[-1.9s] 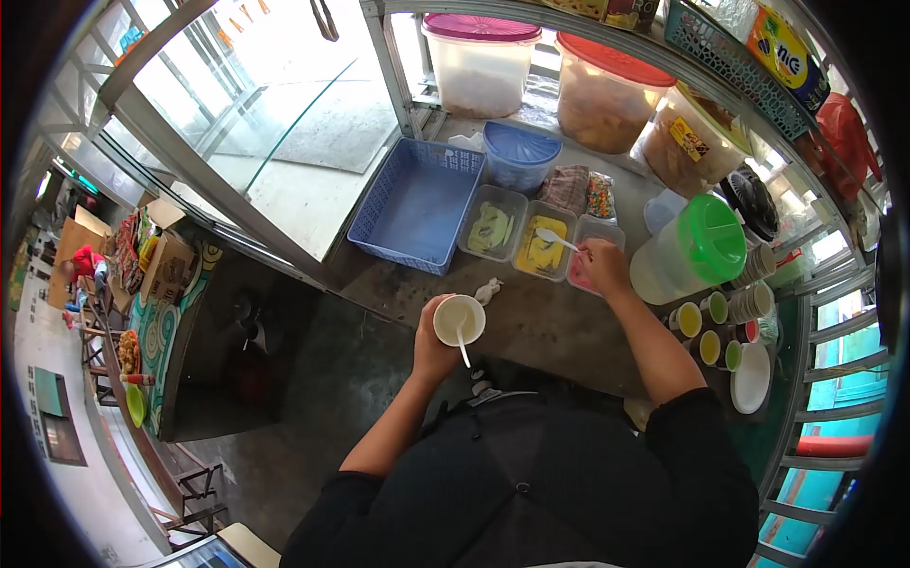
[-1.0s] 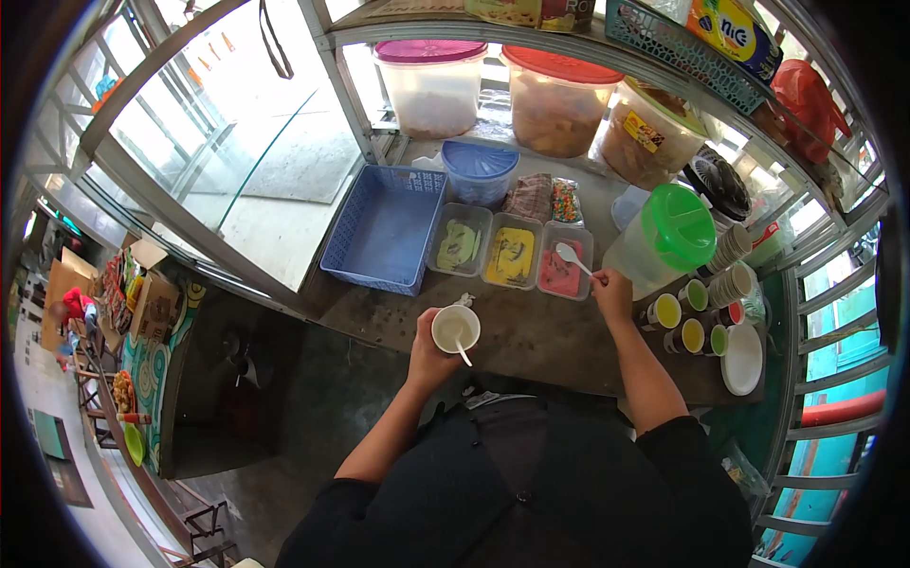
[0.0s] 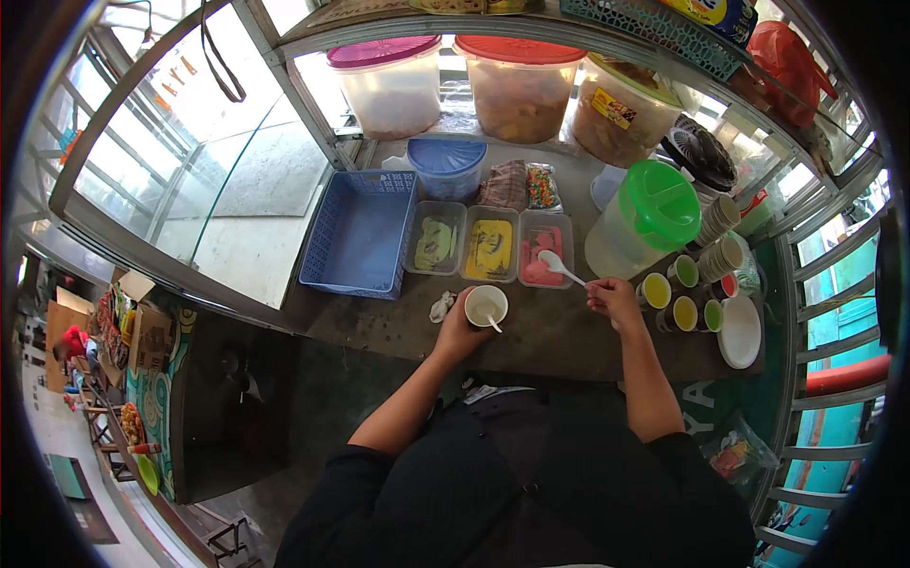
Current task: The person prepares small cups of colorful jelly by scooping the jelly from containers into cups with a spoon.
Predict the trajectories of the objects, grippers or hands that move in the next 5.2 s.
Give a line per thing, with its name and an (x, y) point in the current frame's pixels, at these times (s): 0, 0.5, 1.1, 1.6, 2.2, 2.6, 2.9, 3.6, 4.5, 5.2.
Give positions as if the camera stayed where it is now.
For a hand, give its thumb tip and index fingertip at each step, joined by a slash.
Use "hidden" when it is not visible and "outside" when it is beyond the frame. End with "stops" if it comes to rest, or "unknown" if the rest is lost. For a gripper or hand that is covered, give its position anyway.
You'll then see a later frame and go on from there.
large white plastic spoon: (563, 270) (564, 271) (569, 263) (546, 283) (528, 288) (528, 285) (534, 281) (562, 274) (543, 284) (543, 285)
small white plastic spoon: (492, 321) (505, 318) (510, 317) (512, 319) (506, 320) (508, 321) (508, 323) (511, 316) (515, 311) (508, 320)
right hand: (589, 285)/(589, 287) (582, 283)/(584, 283) (586, 279)/(585, 282) (567, 294)/(567, 294) (553, 300)/(553, 300) (553, 299)/(555, 297) (558, 302)/(560, 295) (575, 285)/(577, 286) (564, 301)/(564, 301) (562, 303)/(563, 301)

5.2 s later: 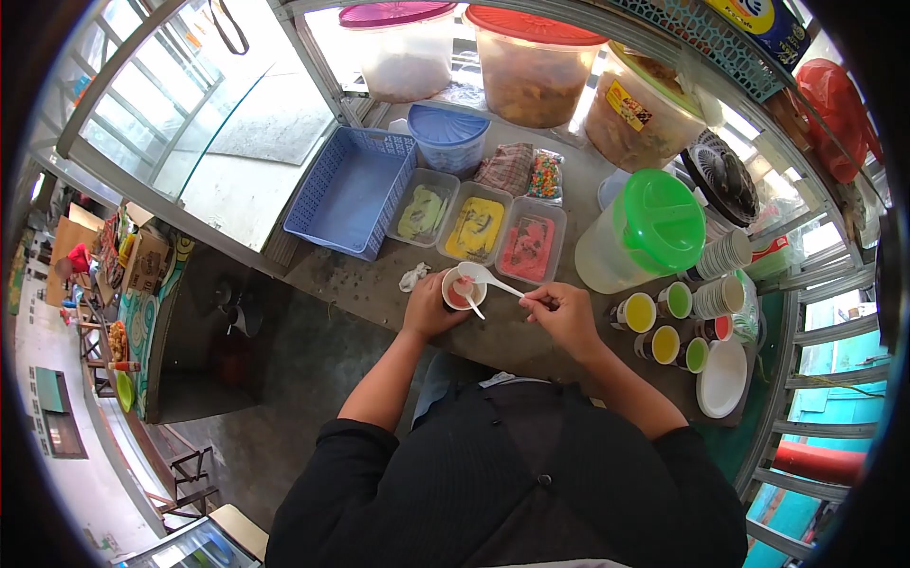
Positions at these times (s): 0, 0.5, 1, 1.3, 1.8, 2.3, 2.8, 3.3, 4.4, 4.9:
dark paper cup with white inside: (464, 290) (461, 290) (462, 289) (462, 290) (522, 319) (568, 324) (566, 313) (544, 290) (517, 324) (519, 327)
large white plastic spoon: (492, 280) (535, 262) (561, 290) stops
small white plastic spoon: (473, 305) (472, 304) (470, 303) (472, 304) (516, 335) (562, 339) (561, 329) (553, 304) (525, 340) (529, 340)
clear pitcher with green lid: (641, 231) (641, 231) (641, 231) (641, 231) (643, 233) (643, 235) (643, 235) (643, 234) (634, 239) (612, 257)
left hand: (470, 309)/(455, 272) (472, 309)/(458, 275) (472, 310)/(458, 275) (471, 311)/(457, 273) (522, 344)/(522, 308) (554, 349)/(569, 304) (552, 340)/(563, 291) (539, 323)/(535, 275) (523, 345)/(517, 306) (524, 353)/(516, 306)
right hand: (525, 302)/(527, 300) (559, 285)/(562, 285) (619, 338)/(608, 306) (717, 222)/(718, 209) (689, 192)/(693, 175) (688, 196)/(694, 182) (689, 196)/(694, 182) (689, 196)/(693, 182) (673, 209)/(678, 199) (656, 228)/(667, 216)

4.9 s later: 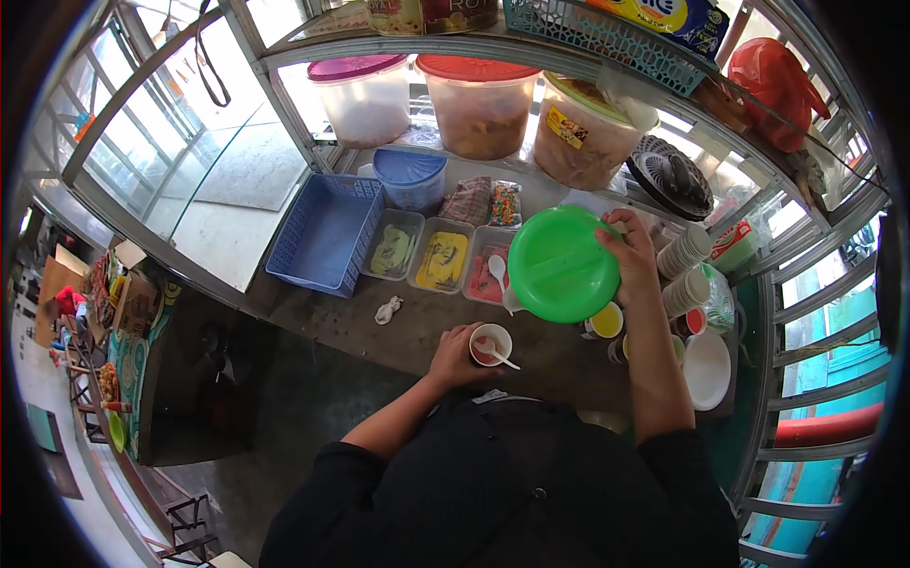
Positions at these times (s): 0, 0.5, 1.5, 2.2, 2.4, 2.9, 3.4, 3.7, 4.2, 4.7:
dark paper cup with white inside: (489, 345) (479, 347) (461, 361) (461, 358) (464, 356) (464, 349) (463, 351) (460, 354) (463, 351) (459, 346)
small white plastic spoon: (500, 356) (493, 358) (476, 366) (478, 366) (477, 365) (475, 360) (473, 363) (473, 366) (477, 360) (473, 356)
clear pitcher with green lid: (563, 266) (534, 291) (512, 313) (518, 316) (515, 315) (506, 310) (507, 313) (512, 320) (510, 319) (513, 308)
left hand: (497, 369)/(484, 326) (490, 367)/(471, 326) (481, 373)/(457, 339) (484, 373)/(461, 337) (482, 372)/(462, 335) (473, 370)/(462, 326) (459, 372)/(459, 334) (460, 371)/(452, 334) (461, 370)/(454, 331) (461, 372)/(457, 326)
right hand: (598, 231)/(608, 219) (555, 257)/(564, 253) (514, 309)/(520, 306) (523, 310)/(530, 309) (523, 304)/(529, 301) (523, 294)/(527, 291) (529, 295)/(530, 290) (535, 299)/(532, 296) (538, 294)/(528, 294) (550, 276)/(541, 277)

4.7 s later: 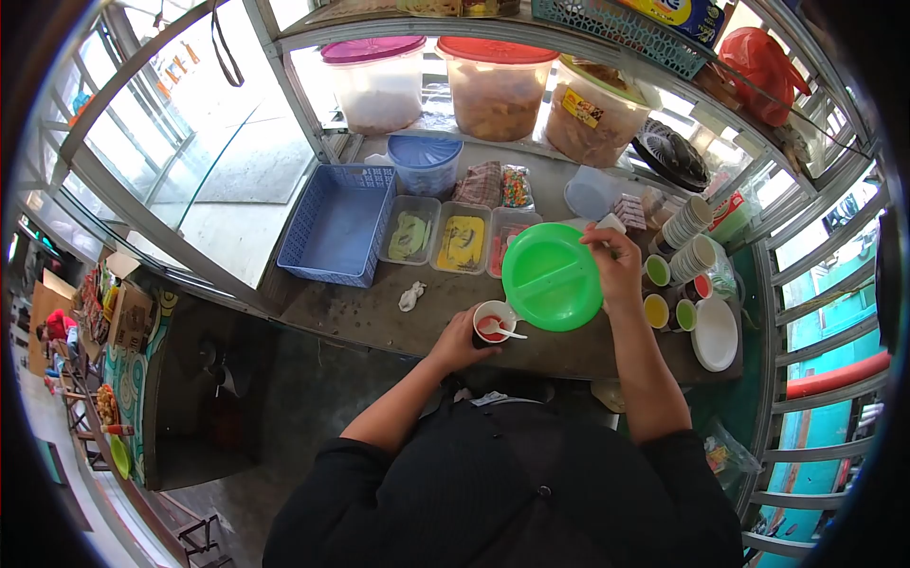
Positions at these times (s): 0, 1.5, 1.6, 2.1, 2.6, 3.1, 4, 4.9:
small white plastic spoon: (506, 332) (511, 313) (512, 315) (512, 315) (512, 315) (508, 313) (493, 309) (482, 308)
clear pitcher with green lid: (555, 274) (590, 250) (600, 247) (606, 216) stops
left hand: (496, 350)/(488, 304) (496, 334)/(477, 298) (496, 334)/(478, 298) (497, 334)/(480, 298) (498, 332)/(481, 297) (502, 331)/(484, 295) (490, 326)/(478, 296) (489, 327)/(474, 295)
right hand: (588, 240)/(581, 241) (629, 203)/(624, 197) (637, 195)/(631, 185) (646, 164)/(636, 153) (650, 165)/(651, 163) (510, 312)/(510, 285) (512, 307)/(503, 307) (505, 322)/(491, 317)

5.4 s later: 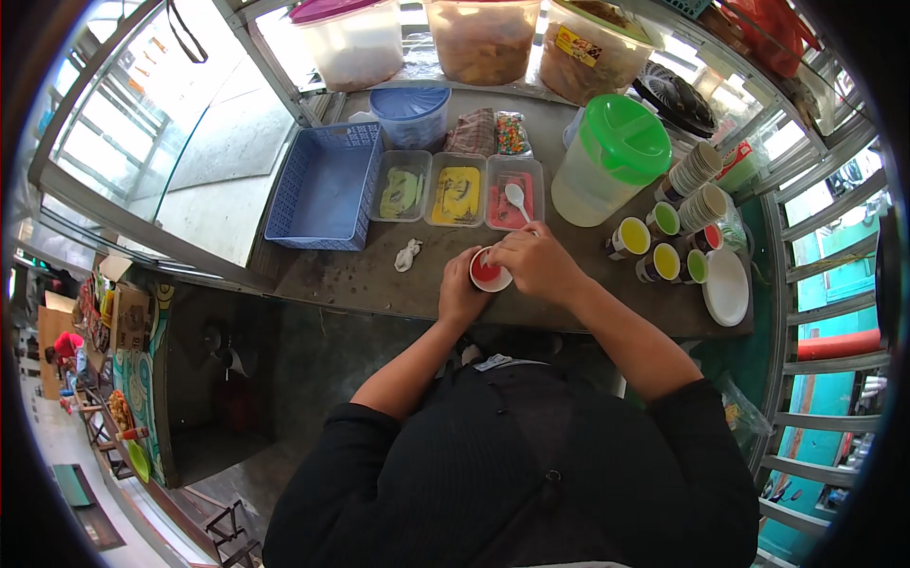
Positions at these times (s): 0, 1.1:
small white plastic spoon: (488, 260) (521, 272)
right hand: (510, 264)/(495, 263) (543, 265)/(532, 270)

